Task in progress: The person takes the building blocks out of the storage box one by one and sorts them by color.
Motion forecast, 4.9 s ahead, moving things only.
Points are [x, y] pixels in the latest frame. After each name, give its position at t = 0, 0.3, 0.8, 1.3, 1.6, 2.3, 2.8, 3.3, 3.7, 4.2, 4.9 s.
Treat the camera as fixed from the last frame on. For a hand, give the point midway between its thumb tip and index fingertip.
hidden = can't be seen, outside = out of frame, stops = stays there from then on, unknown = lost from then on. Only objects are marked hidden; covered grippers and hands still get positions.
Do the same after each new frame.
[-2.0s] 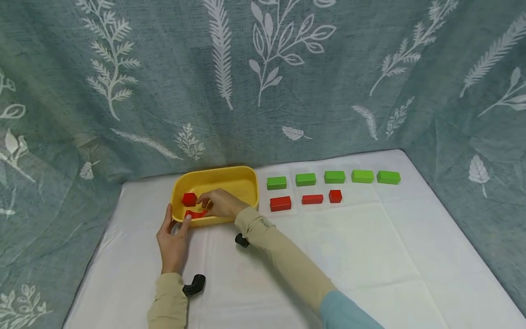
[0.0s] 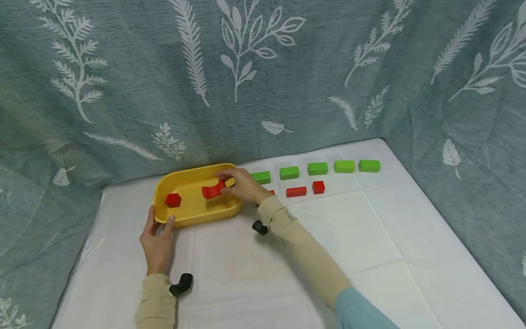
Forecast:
red arch block: [213, 191] [224, 185] [241, 180] [262, 179] [276, 180] [306, 176] [326, 176] [343, 178] [346, 185] stops
right hand: [210, 183] [220, 179] [238, 174] [259, 169] [272, 169] [304, 166] [322, 166] [339, 170] [341, 176] [341, 175] [328, 171]

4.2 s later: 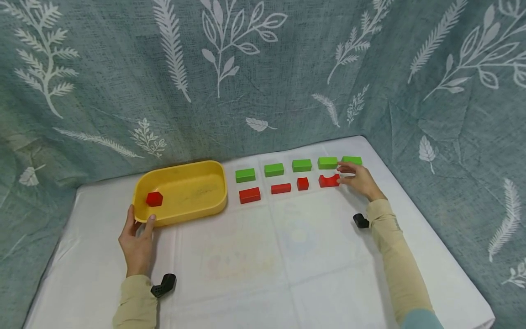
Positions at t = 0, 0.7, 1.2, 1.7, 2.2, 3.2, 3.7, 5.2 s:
right hand: [325, 172] [312, 168] [288, 167] [261, 166] [240, 166] [188, 182] [171, 188] [145, 193]

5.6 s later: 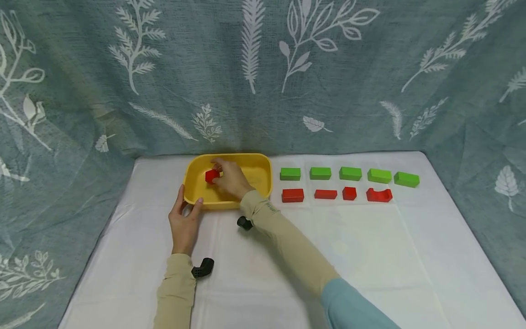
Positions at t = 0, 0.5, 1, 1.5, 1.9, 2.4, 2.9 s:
red cube block: [212, 176] [235, 173] [252, 171] [279, 166] [301, 168] [326, 174] [351, 176]
right hand: [204, 170] [227, 167] [246, 165] [272, 161] [294, 163] [317, 167] [342, 170]

